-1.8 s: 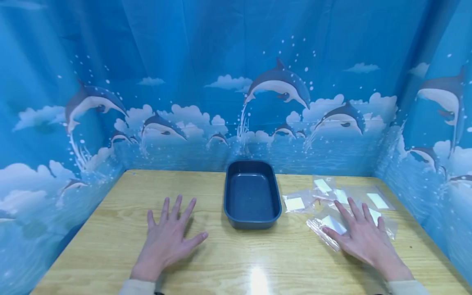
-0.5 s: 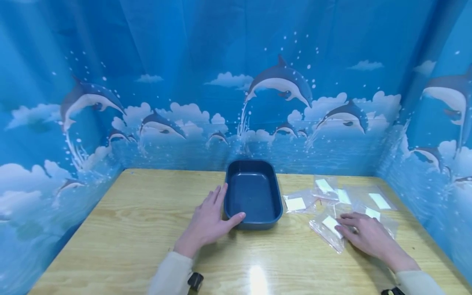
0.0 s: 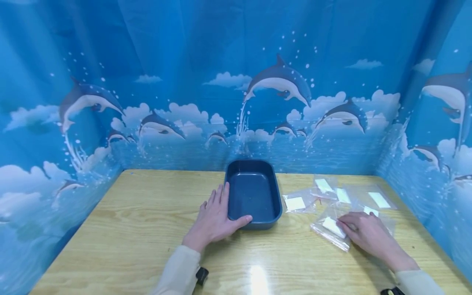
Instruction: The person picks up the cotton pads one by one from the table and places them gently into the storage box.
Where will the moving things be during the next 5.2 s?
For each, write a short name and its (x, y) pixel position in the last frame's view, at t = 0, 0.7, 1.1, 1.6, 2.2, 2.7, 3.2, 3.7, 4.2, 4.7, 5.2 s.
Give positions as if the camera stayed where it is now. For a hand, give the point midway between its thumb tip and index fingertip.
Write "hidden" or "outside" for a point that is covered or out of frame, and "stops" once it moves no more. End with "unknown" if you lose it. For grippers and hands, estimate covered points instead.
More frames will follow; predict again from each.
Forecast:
cotton pad in clear zip bag: (333, 226) (332, 226) (327, 221) (304, 205) (281, 195) (266, 193) (256, 193) (249, 194) (250, 205) stops
right hand: (338, 224) (339, 221) (333, 216) (310, 201) (287, 191) (270, 189) (259, 188) (250, 190) (257, 189) (285, 188) (310, 185)

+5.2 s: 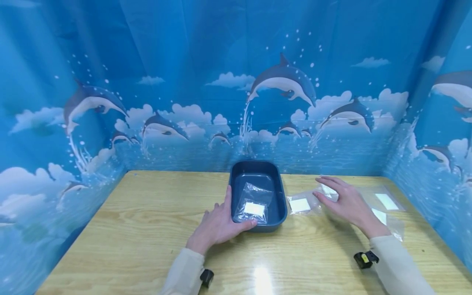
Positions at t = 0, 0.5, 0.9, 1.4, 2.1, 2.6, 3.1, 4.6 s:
cotton pad in clear zip bag: (327, 190) (327, 190) (327, 190) (327, 187) (327, 188) (329, 186) (332, 187) (302, 181)
right hand: (315, 187) (332, 183) (337, 186) (332, 189) (334, 192) (336, 188) (340, 186) (311, 181)

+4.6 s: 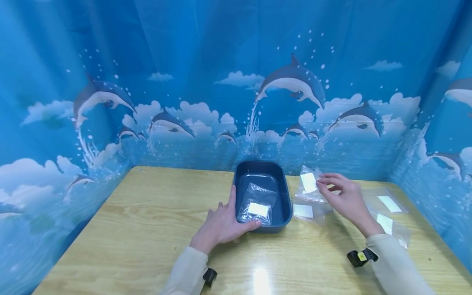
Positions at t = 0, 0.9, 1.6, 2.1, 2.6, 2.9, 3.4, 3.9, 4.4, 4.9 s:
cotton pad in clear zip bag: (309, 184) (277, 183) (265, 183) (260, 195) stops
right hand: (317, 184) (284, 183) (271, 182) (270, 181) (282, 182) (291, 185) (304, 191) (311, 197) (309, 205) (309, 208)

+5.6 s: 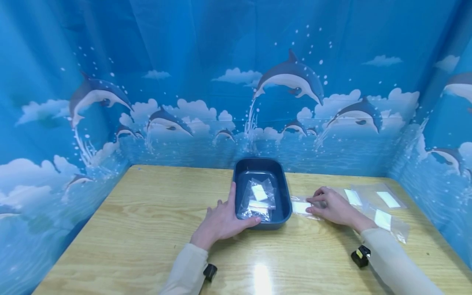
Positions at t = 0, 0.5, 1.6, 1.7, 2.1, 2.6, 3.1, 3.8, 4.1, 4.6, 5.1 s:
cotton pad in clear zip bag: (303, 207) (305, 207) (307, 179) (302, 177) (291, 171) (269, 173) (261, 179) (259, 192) stops
right hand: (306, 205) (308, 204) (313, 178) (309, 176) (297, 170) (273, 170) (265, 177) (266, 189) (269, 186) (286, 184) (305, 186)

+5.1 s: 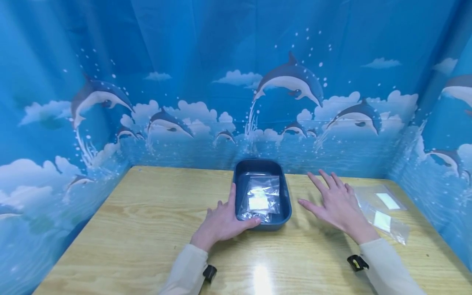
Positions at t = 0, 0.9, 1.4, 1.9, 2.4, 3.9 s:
cotton pad in clear zip bag: (388, 201) (388, 201) (388, 201) (388, 201) (388, 201) (373, 197)
right hand: (305, 187) (335, 193) (353, 191) (367, 186) (375, 188) (378, 196)

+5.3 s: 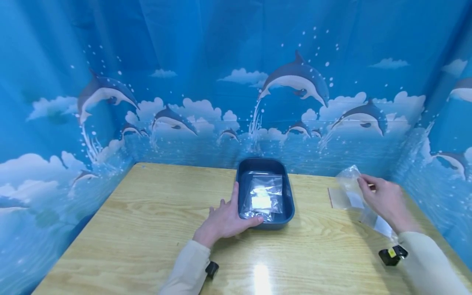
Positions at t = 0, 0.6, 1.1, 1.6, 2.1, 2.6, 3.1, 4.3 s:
cotton pad in clear zip bag: (353, 186) (337, 185) (321, 183) (306, 180) (288, 177) (274, 178) (265, 187) (265, 197)
right hand: (359, 177) (344, 177) (327, 174) (311, 172) (295, 170) (279, 168) (269, 175) (292, 189)

